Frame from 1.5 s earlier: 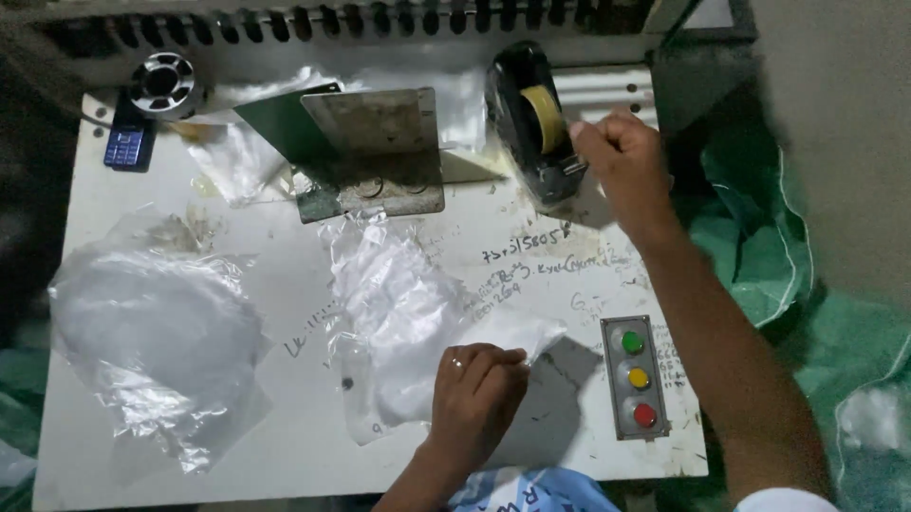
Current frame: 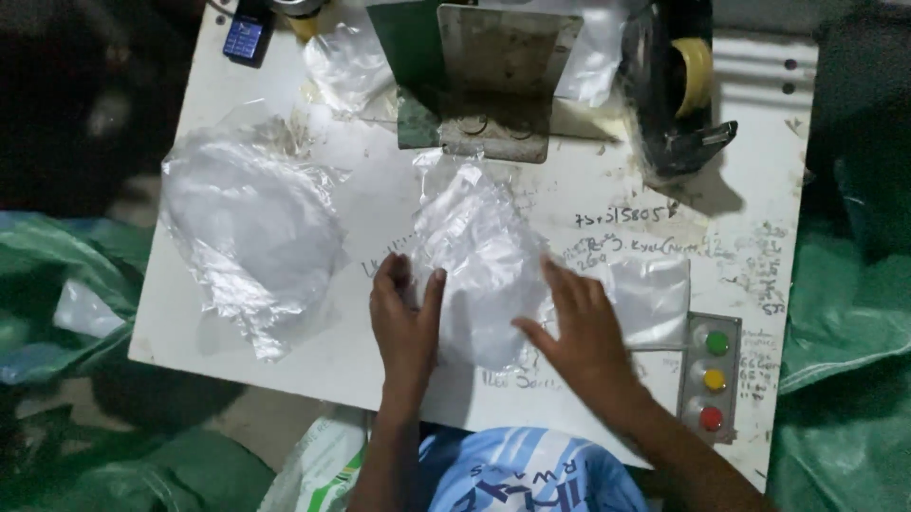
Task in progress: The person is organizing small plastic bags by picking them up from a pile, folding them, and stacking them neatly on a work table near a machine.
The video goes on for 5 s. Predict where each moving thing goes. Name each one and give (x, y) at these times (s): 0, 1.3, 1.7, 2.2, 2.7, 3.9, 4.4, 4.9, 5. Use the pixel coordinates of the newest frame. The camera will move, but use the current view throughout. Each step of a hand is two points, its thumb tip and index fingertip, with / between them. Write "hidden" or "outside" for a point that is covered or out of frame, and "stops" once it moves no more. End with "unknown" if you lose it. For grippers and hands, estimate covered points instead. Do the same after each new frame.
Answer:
bundle of clear plastic bags: (477, 270) (498, 371) (491, 410) (534, 349) (502, 341) (546, 305) (506, 317) (533, 369) (535, 369)
left hand: (443, 276)/(395, 262) (497, 381)/(499, 365) (316, 270)/(300, 272) (358, 294)/(350, 297) (443, 313)/(450, 340) (528, 340)/(531, 306) (499, 308)/(498, 282) (522, 356)/(512, 347) (523, 356)/(510, 346)
right hand: (517, 325)/(548, 264) (502, 392)/(521, 353) (497, 411)/(494, 391) (534, 363)/(539, 335) (507, 359)/(518, 337) (573, 304)/(566, 290) (500, 379)/(510, 334) (538, 366)/(536, 345) (544, 368)/(539, 350)

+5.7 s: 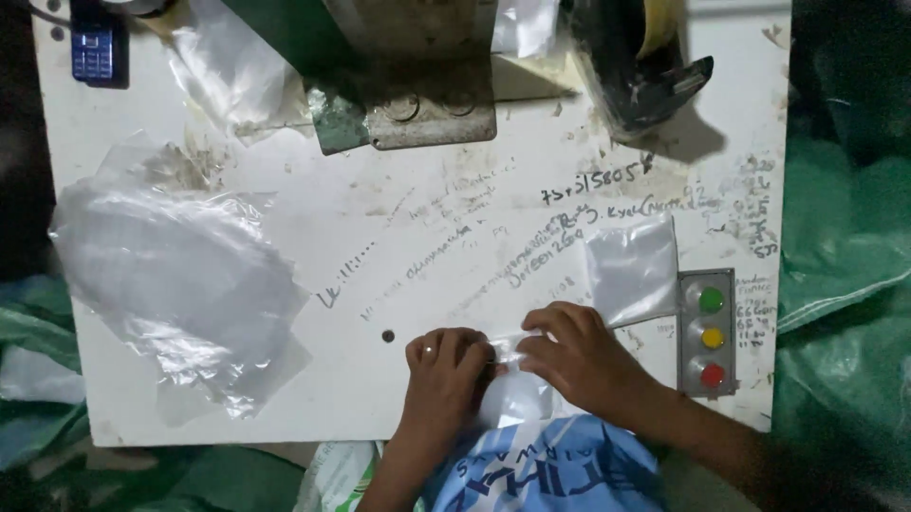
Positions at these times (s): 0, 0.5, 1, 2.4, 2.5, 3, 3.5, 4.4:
folded plastic bag packet: (632, 269) (632, 269) (632, 269) (632, 269) (632, 269) (621, 281) outside hidden
bundle of clear plastic bags: (515, 381) (518, 386) (466, 358) (577, 381) (618, 317) (624, 265) outside hidden
left hand: (501, 366)/(487, 353) (492, 357)/(489, 351) (472, 388)/(458, 398) (520, 360)/(514, 348) (506, 352)/(506, 338) (517, 349)/(519, 338) (530, 340)/(524, 329) (522, 347)/(519, 344)
right hand: (527, 368)/(521, 345) (517, 360)/(524, 347) (700, 87)/(707, 94) (583, 360)/(571, 340) (620, 317)/(626, 320) (620, 270)/(667, 240) outside (806, 332)/(806, 313)

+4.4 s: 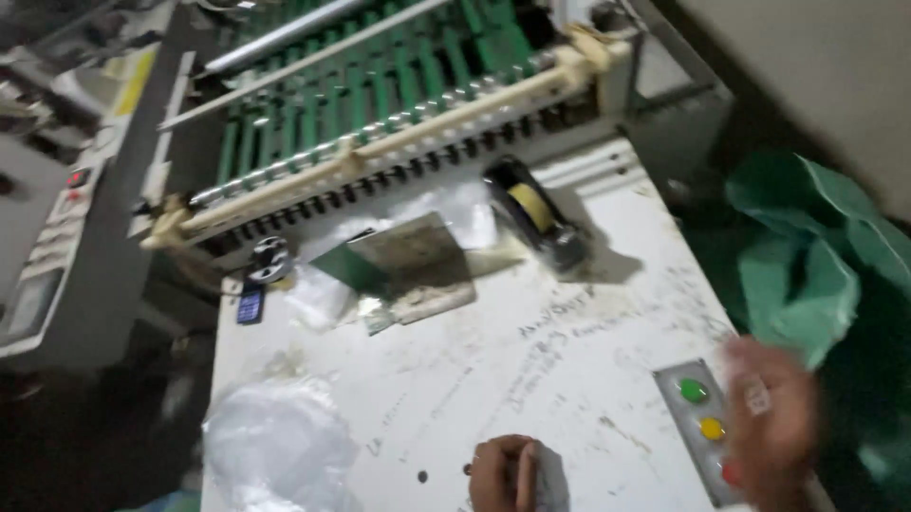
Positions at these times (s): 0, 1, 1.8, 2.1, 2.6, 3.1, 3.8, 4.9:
bundle of clear plastic bags: hidden (385, 247) (385, 247) (410, 225) (409, 321) (506, 377) outside outside
bundle of clear plastic bags: hidden (293, 313) (296, 265) (302, 265) (330, 319) (466, 415) stops
left hand: (529, 448)/(530, 449) (510, 474)/(517, 462) (283, 255)/(306, 267) (325, 250)/(311, 287) (320, 335)/(319, 327) (536, 429)/(537, 419) outside/(512, 479) (391, 500)/(395, 495)
right hand: (741, 372)/(739, 357) (516, 486)/(507, 450) (479, 187)/(478, 211) (463, 203)/(470, 205) (543, 310)/(560, 282) (587, 395)/(606, 386) (603, 454)/(631, 395) outside/(513, 482)

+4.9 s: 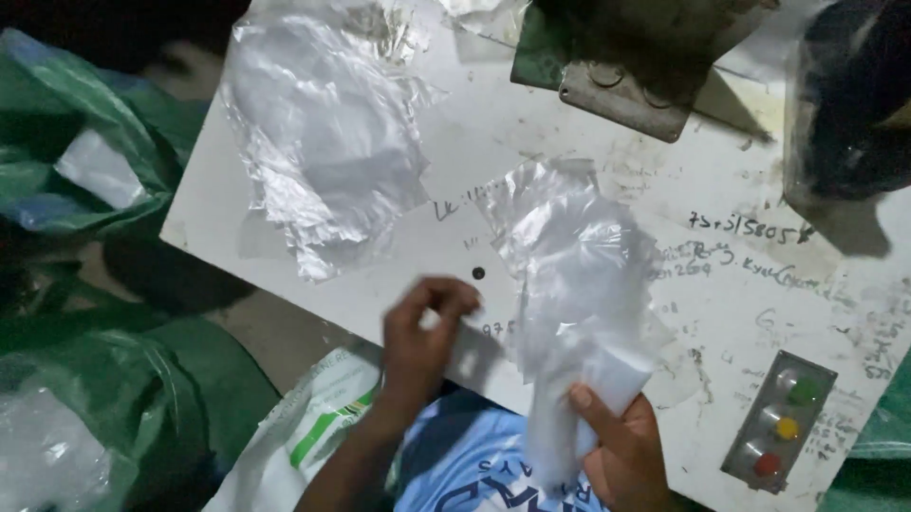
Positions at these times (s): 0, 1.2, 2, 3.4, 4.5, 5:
bundle of clear plastic bags: (581, 398) (559, 360) (452, 335) (486, 375) (496, 349) (495, 343)
left hand: (463, 291)/(468, 288) (481, 312)/(487, 328) (518, 368)/(514, 370) (469, 352)/(461, 340) (476, 391)/(471, 377) (512, 402)/(506, 391)
right hand: (560, 388)/(576, 349) (538, 360)/(545, 340) (482, 360)/(480, 363) (496, 354)/(490, 335) outside (803, 273)/(766, 279)

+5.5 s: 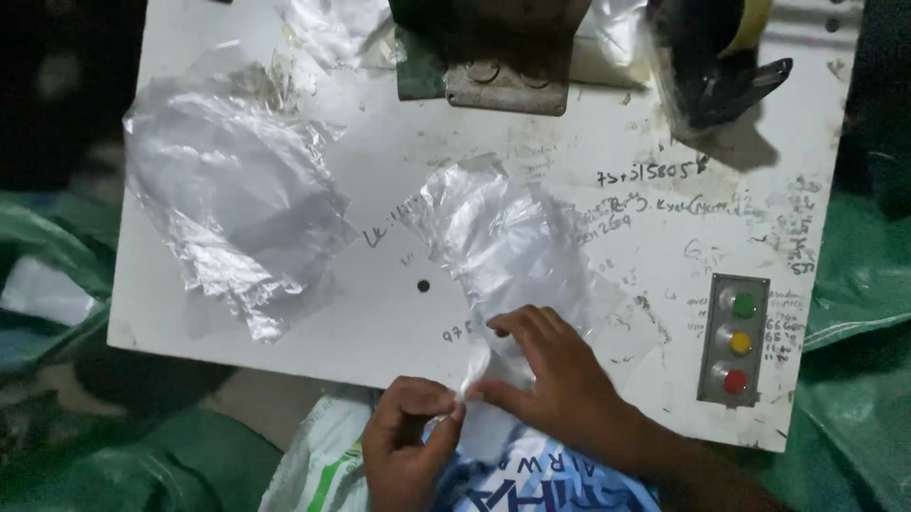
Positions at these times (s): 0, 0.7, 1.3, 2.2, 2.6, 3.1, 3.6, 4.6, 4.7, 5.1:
bundle of clear plastic bags: (487, 391) (687, 226) stops
bundle of clear plastic bags: (508, 249) (534, 276) (547, 397) (556, 344) (563, 339) (580, 338) (512, 347) (517, 294) (509, 304) (542, 280)
left hand: (460, 412)/(448, 413) (493, 229)/(457, 232) (521, 455)/(507, 459) (521, 374)/(483, 330) (434, 320)/(436, 317) (326, 248)/(324, 248) (457, 304)/(477, 315) (519, 300)/(514, 304) (563, 338)/(553, 339) (544, 320)/(538, 313)
right hand: (473, 391)/(483, 345) (609, 326)/(618, 302) (593, 376)/(598, 377) (556, 374)/(563, 358) (555, 357)/(560, 324) (566, 341)/(558, 323) (509, 348)/(514, 336) (541, 345)/(536, 295) (550, 353)/(537, 329) (592, 296)/(593, 268)

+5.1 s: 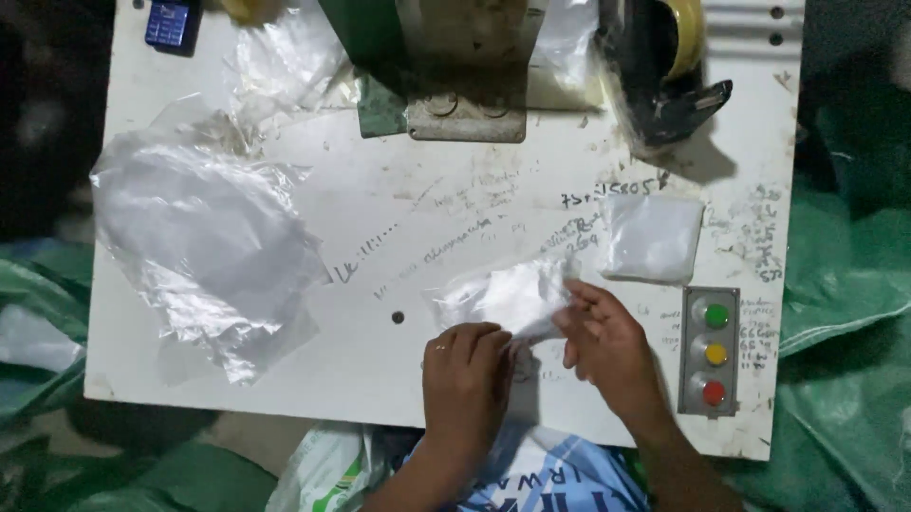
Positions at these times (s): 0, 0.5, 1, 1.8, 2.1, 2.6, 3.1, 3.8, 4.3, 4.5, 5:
bundle of clear plastic bags: (512, 299) (486, 285) (487, 303) (508, 362) (508, 364) (515, 364) (515, 383) (468, 320) (507, 314) (534, 318) (657, 231)
left hand: (515, 340)/(509, 333) (493, 313)/(476, 278) (480, 301)/(468, 285) (489, 359)/(489, 333) (494, 346)/(480, 324) (480, 361)/(491, 346) (494, 362)/(487, 361) (490, 363)/(480, 363) (536, 353)/(536, 362) (548, 351)/(547, 348) (525, 326)/(517, 317)
right hand: (563, 310)/(565, 281) (518, 294)/(520, 266) (491, 402)/(479, 362) (515, 373)/(514, 315) (520, 361)/(510, 322) (524, 354)/(528, 341) (540, 340)/(527, 316) (712, 120)/(699, 130) (570, 317)/(570, 341) (571, 334)/(563, 347) (653, 264)/(661, 226)

